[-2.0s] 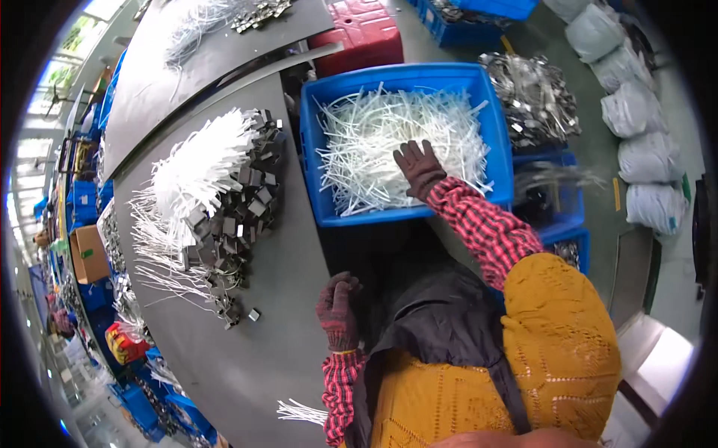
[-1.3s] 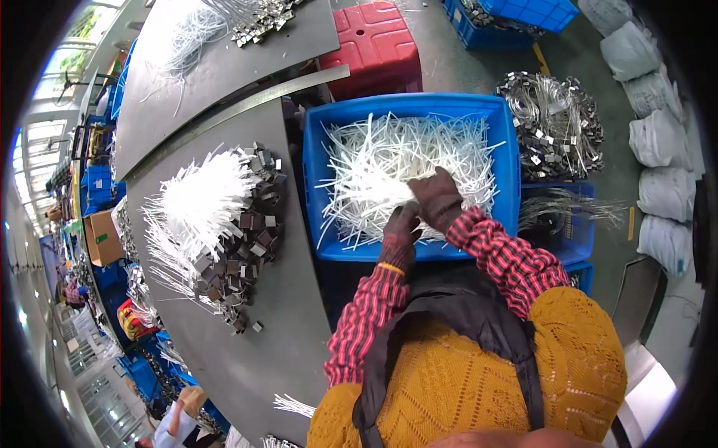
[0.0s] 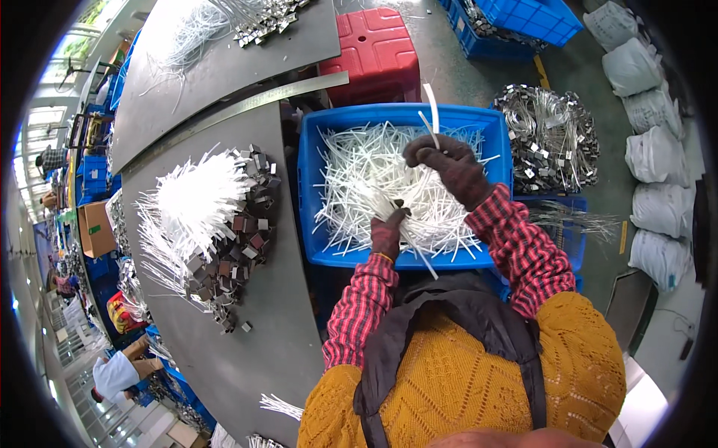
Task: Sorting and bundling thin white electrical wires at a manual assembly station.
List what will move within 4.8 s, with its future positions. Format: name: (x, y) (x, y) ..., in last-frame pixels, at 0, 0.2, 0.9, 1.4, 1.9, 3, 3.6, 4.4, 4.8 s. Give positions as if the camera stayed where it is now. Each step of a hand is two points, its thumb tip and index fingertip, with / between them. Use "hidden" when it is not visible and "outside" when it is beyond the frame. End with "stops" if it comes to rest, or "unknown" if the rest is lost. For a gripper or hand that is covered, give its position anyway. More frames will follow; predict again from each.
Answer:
bundle of short white sleeves: (387, 211) (359, 209) (311, 208) (290, 228) (256, 272) (274, 351) (285, 358) (309, 360) (314, 360)
left hand: (404, 210)/(402, 206) (378, 200)/(383, 196) (332, 203)/(342, 196) (294, 215)/(300, 200) (238, 266)/(244, 258) (289, 354)/(285, 343) (290, 359)/(289, 340) (316, 353)/(314, 340) (322, 354)/(323, 343)
right hand: (424, 157)/(415, 159) (427, 221)/(419, 176) (415, 202)/(408, 167) (352, 209)/(356, 204) (323, 276)/(309, 261) (257, 348)/(247, 337) (253, 360)/(259, 352) (293, 364)/(285, 362) (295, 361)/(280, 357)

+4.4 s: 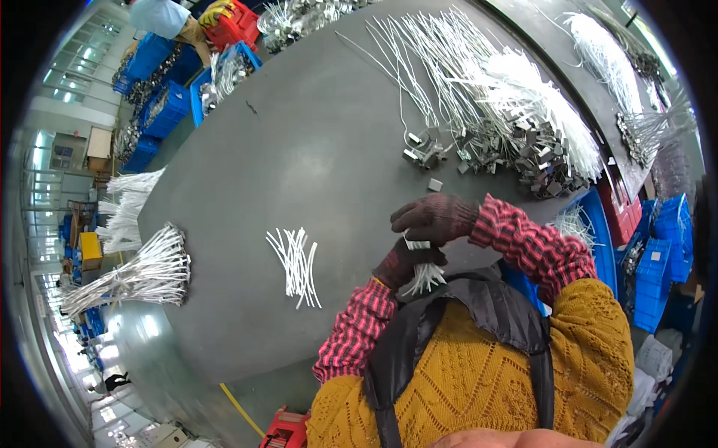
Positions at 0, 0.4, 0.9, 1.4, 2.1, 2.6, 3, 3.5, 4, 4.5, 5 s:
bundle of short white sleeves: (420, 253) (416, 258) (360, 194) (386, 200) (419, 233) (415, 232) (416, 232) (385, 285) (371, 263) (422, 216) (419, 213)
white wire with metal clip: hidden hidden hidden hidden hidden hidden hidden hidden (443, 137) (454, 179) (489, 294)
left hand: (436, 256)/(438, 244) (431, 263)/(434, 256) (363, 182)/(367, 176) (398, 188)/(402, 179) (432, 241)/(433, 226) (418, 219)/(423, 212) (430, 218)/(438, 211) (406, 304)/(407, 300) (399, 281)/(403, 280) (448, 226)/(452, 227) (443, 214)/(447, 214)
right hand: (413, 235)/(396, 223) (413, 237)/(395, 214) (415, 198)/(410, 175) (455, 170)/(435, 161) (420, 248)/(402, 212) (467, 205)/(453, 193) (466, 210)/(455, 194) (451, 194)/(461, 174) (463, 202)/(470, 188) (456, 283)/(456, 269) (534, 365)/(536, 357)

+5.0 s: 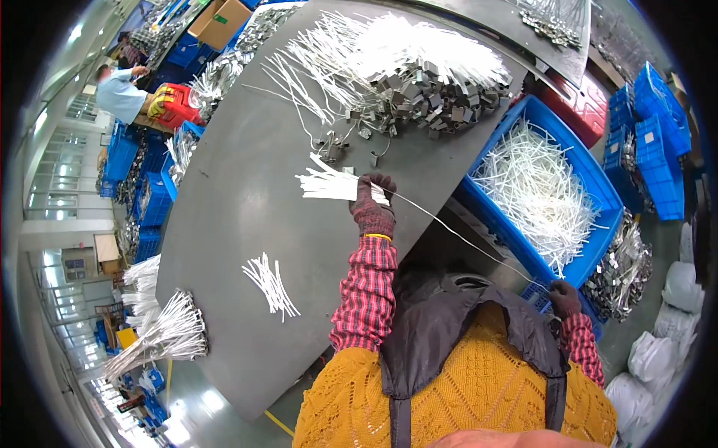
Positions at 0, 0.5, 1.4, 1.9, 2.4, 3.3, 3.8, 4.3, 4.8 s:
bundle of short white sleeves: (342, 186) (306, 201) (302, 231) (399, 182) (385, 194) (348, 213) (295, 240) (280, 236) (329, 206)
white wire with metal clip: (460, 236) (447, 235) (270, 201) stops
white wire with metal clip: hidden hidden hidden (390, 147) (481, 248) (286, 169) (295, 172) stops
white wire with metal clip: hidden hidden hidden hidden hidden hidden hidden (303, 116) (338, 140)
left hand: (364, 177)/(369, 176) (326, 186)/(329, 185) (329, 229)/(334, 231) (422, 204)/(425, 207) (410, 191)/(417, 191) (379, 215)/(380, 214) (317, 245)/(324, 247) (300, 232)/(304, 229) (352, 203)/(360, 204)
right hand: (550, 294)/(550, 285) (551, 288)/(553, 280) (377, 168)/(385, 149) (423, 231)/(418, 219) (560, 303)/(560, 295) (391, 226)/(391, 201) (364, 175)/(359, 161) (347, 171)/(344, 159) (401, 192)/(395, 179)

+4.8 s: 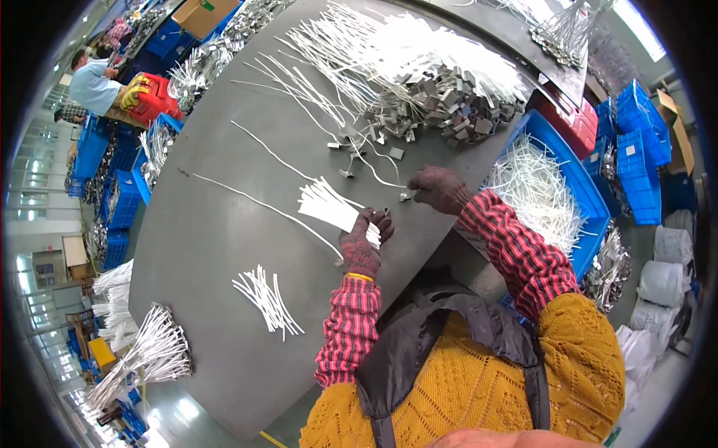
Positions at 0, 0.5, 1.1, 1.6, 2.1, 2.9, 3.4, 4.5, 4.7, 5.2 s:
bundle of short white sleeves: (339, 212) (357, 205) (326, 205) (365, 213) (288, 229) (292, 224) (312, 226) (379, 198) (363, 201) (354, 206)
white wire with metal clip: (350, 140) (378, 186) (455, 244) (373, 209) (306, 217) (288, 208) (286, 194) (295, 205) stops
left hand: (366, 210)/(373, 210) (386, 196)/(393, 198) (347, 194)/(353, 190) (393, 216)/(398, 216) (305, 219)/(314, 213) (326, 224)/(325, 217) (343, 237)/(346, 239) (396, 190)/(406, 191) (380, 191)/(391, 187) (370, 195)/(379, 191)
right hand: (416, 199)/(410, 185) (467, 278)/(466, 266) (551, 292)/(551, 285) (469, 255)/(467, 229) (411, 250)/(406, 234) (393, 243)/(384, 233) (384, 231)/(374, 208) (532, 302)/(529, 294) (557, 310)/(556, 302) (565, 313)/(563, 306)

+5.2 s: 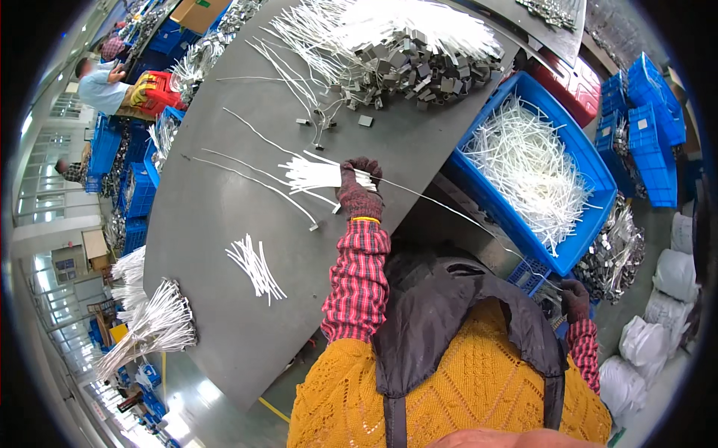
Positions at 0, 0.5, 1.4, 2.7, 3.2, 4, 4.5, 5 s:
bundle of short white sleeves: (328, 175) (353, 171) (297, 184) (275, 201) (283, 194) (255, 221) (321, 155) (313, 160)
white wire with metal clip: (443, 205) (426, 197) (315, 171) (279, 172) (278, 173) (261, 173) stops
white wire with metal clip: hidden hidden hidden hidden hidden (291, 88) (298, 120) (442, 210)
left hand: (343, 163)/(353, 159) (374, 168)/(387, 167) (335, 182)/(342, 172) (304, 188)/(314, 184) (313, 189)/(320, 189) (276, 212)/(283, 211) (345, 155)/(353, 160) (331, 148)/(339, 146)
right hand: (565, 293)/(564, 285) (539, 275)/(536, 268) (429, 239)/(420, 235) (361, 221)/(353, 183) (347, 222)/(340, 186) (338, 154)/(329, 141) (378, 219)/(379, 214) (545, 283)/(544, 274)

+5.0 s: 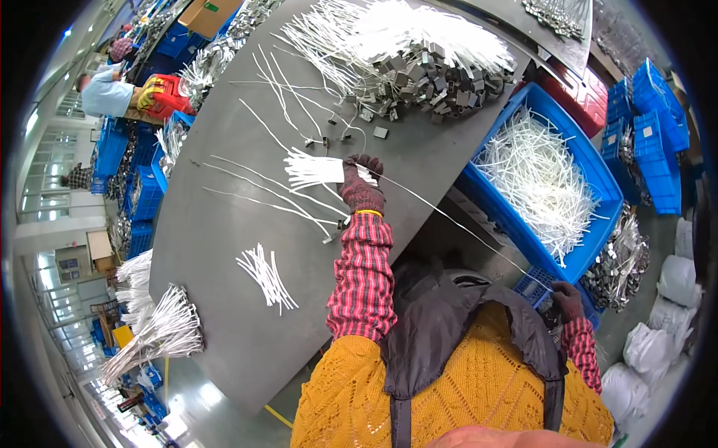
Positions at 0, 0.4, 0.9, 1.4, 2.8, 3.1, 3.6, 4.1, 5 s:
bundle of short white sleeves: (328, 170) (319, 176) (313, 198) (311, 181) (330, 179) (313, 198) (273, 225) (263, 217) (276, 229)
white wire with metal clip: (454, 222) (443, 226) (277, 170) stops
white wire with metal clip: hidden hidden (310, 106) (306, 121) (430, 215) (296, 175) (255, 201) (252, 204) (258, 190)
left hand: (346, 158)/(354, 156) (340, 167)/(348, 166) (342, 198)/(350, 198) (341, 188)/(347, 189) (354, 173)/(363, 170) (346, 191)/(358, 189) (286, 211)/(298, 201) (284, 209)/(291, 204) (299, 230)/(307, 233)
right hand: (553, 293)/(552, 284) (545, 282)/(543, 273) (353, 203)/(353, 182) (370, 187)/(368, 188) (541, 273)/(540, 260) (404, 220)/(398, 188) (353, 228)/(342, 202) (354, 229)/(342, 202) (322, 200)/(319, 178)

